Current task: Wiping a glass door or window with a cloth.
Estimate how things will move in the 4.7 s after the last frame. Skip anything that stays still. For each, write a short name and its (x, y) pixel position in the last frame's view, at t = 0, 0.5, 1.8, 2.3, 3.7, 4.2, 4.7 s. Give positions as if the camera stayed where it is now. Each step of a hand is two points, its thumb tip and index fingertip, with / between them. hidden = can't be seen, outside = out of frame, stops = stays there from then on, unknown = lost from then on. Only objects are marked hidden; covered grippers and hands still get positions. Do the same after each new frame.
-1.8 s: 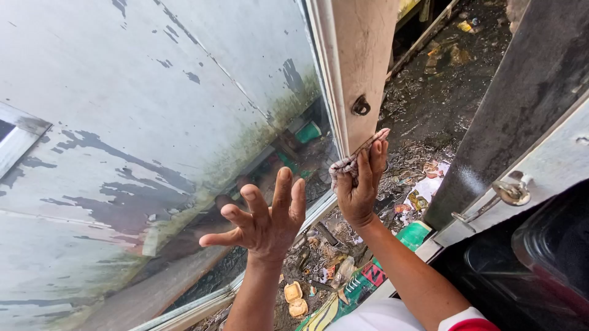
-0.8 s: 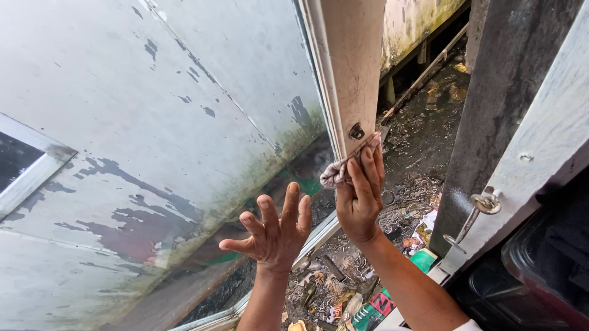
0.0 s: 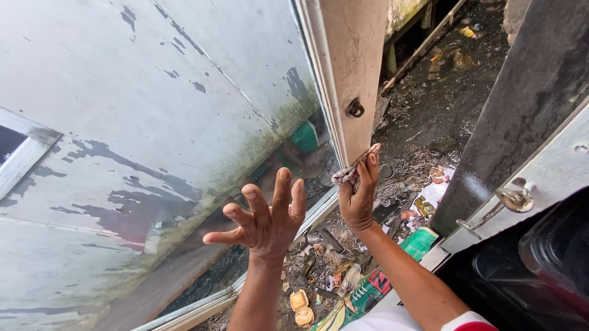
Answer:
checkered cloth: (355, 167) (360, 181) (354, 181) (340, 192) (312, 187) (323, 180) (259, 125)
hinged glass window with wooden frame: (189, 124) (191, 121) (172, 152) (163, 159) (131, 178) (146, 152) (108, 133)
left hand: (297, 187)/(281, 172) (300, 182)/(285, 167) (296, 188)/(292, 180) (273, 218)/(281, 196) (258, 215)/(232, 211) (260, 211)/(228, 212) (264, 213)/(229, 214)
right hand: (346, 178)/(362, 162) (353, 188)/(369, 171) (343, 193)/(352, 175) (332, 203)/(330, 190) (298, 206)/(310, 177) (309, 200)/(315, 171) (235, 162)/(232, 93)

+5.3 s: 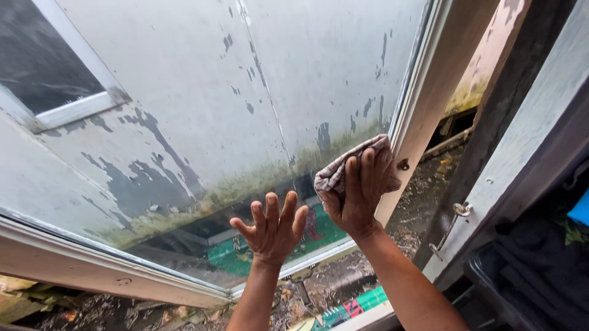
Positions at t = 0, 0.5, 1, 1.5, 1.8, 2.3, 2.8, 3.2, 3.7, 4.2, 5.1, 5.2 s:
checkered cloth: (355, 167) (354, 200) (359, 131) (362, 107) (358, 160) (354, 207) (358, 168) (367, 104) (371, 137) (356, 197) (369, 91) (371, 86)
hinged glass window with wooden frame: (248, 133) (248, 138) (237, 109) (230, 111) (247, 131) (258, 142) (252, 124) (237, 110) (250, 129) (255, 137) (233, 113) (232, 115)
right hand: (324, 189)/(355, 159) (336, 215)/(348, 193) (331, 148)/(356, 110) (324, 127)/(354, 87) (330, 181)/(353, 153) (335, 222)/(354, 202) (332, 185)/(361, 159) (331, 120)/(365, 101) (336, 165)/(345, 134) (333, 216)/(340, 197) (328, 118)/(348, 74) (328, 111)/(350, 64)

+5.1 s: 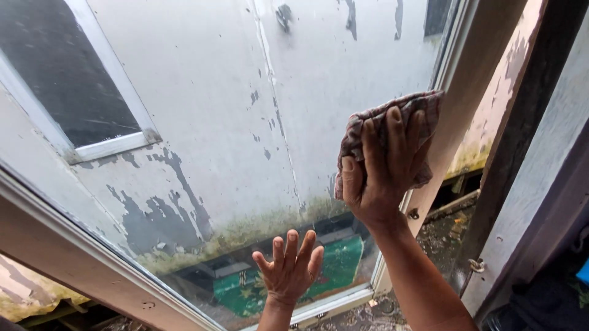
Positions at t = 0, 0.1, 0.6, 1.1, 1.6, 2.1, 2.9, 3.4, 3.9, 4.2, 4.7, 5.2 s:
checkered cloth: (387, 140) (388, 135) (382, 192) (367, 246) (372, 233) (394, 152) (368, 239) (368, 240) (393, 163) (394, 165) (374, 241) (372, 241)
hinged glass window with wooden frame: (262, 152) (261, 153) (262, 175) (275, 176) (280, 171) (264, 155) (281, 170) (283, 171) (264, 151) (265, 155) (284, 165) (281, 164)
left hand: (319, 248)/(309, 232) (319, 250)/(311, 234) (319, 244)/(311, 229) (320, 242)/(310, 226) (322, 238)/(314, 221) stops
right hand: (350, 160)/(368, 125) (351, 154)/(371, 117) (352, 211)/(369, 185) (347, 260)/(355, 243) (349, 248)/(355, 231) (358, 170)/(372, 138) (348, 254)/(353, 237) (346, 254)/(353, 238) (359, 179)/(371, 151) (358, 182)/(373, 154) (353, 256)/(359, 239) (352, 255)/(357, 240)

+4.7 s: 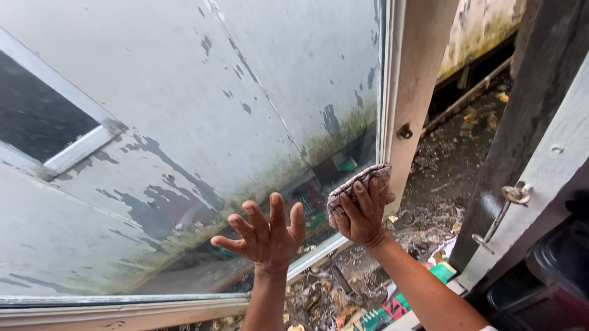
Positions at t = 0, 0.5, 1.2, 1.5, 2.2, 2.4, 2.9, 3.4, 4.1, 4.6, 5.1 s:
checkered cloth: (360, 190) (357, 192) (348, 121) (353, 172) (356, 211) (355, 213) (357, 210) (352, 163) (355, 181) (360, 208) (358, 211)
hinged glass window with wooden frame: (221, 138) (217, 138) (197, 132) (223, 139) (243, 142) (244, 138) (225, 133) (194, 127) (230, 134) (252, 129) (231, 128)
right hand: (340, 212)/(342, 193) (338, 212)/(339, 195) (312, 156)/(317, 119) (328, 198)/(334, 176) (339, 228)/(342, 212) (341, 229)/(343, 214) (346, 223)/(341, 212) (329, 185)/(329, 165) (334, 198)/(334, 183) (345, 225)/(348, 208) (350, 223)/(345, 211)

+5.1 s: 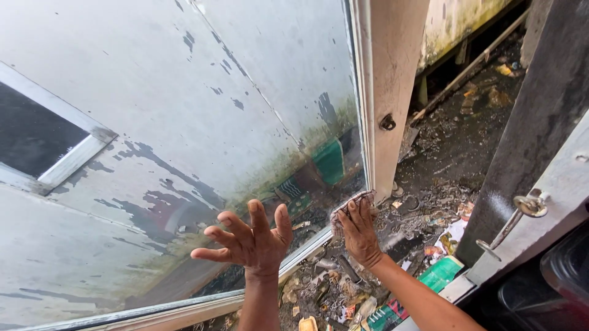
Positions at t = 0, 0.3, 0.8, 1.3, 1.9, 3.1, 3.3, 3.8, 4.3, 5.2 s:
checkered cloth: (353, 210) (346, 196) (322, 136) (306, 62) (331, 169) (258, 131) (236, 106) (314, 183) (330, 203) (253, 118)
hinged glass window with wooden frame: (207, 138) (189, 137) (158, 135) (169, 127) (184, 152) (147, 141) (153, 144) (187, 153) (195, 158) (161, 137)
left hand: (281, 207)/(251, 202) (283, 207)/(254, 202) (287, 214)/(260, 203) (270, 218)/(246, 207) (263, 217)/(237, 207) (252, 220)/(231, 209) (249, 220)/(230, 211) (249, 220)/(229, 208) (250, 219)/(229, 206) (243, 225)/(222, 216)
right hand: (345, 221)/(339, 210) (332, 210)/(323, 202) (296, 164)/(287, 129) (267, 106)/(252, 39) (312, 197)/(311, 168) (227, 166)/(217, 119) (202, 150)/(185, 88) (293, 213)/(288, 189) (314, 223)/(309, 208) (217, 160)/(213, 100)

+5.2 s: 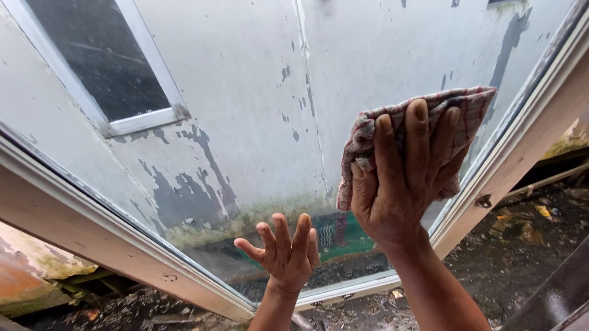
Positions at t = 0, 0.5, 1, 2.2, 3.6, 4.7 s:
checkered cloth: (410, 143) (380, 223) (368, 262) (382, 185) (379, 211) (364, 258)
hinged glass window with wooden frame: (285, 133) (291, 156) (292, 159) (286, 152) (288, 149) (294, 172)
right hand: (362, 162)/(382, 120) (350, 241)/(359, 219) (349, 274)/(349, 261) (344, 207)/(351, 177) (348, 232)/(351, 207) (340, 271)/(341, 256)

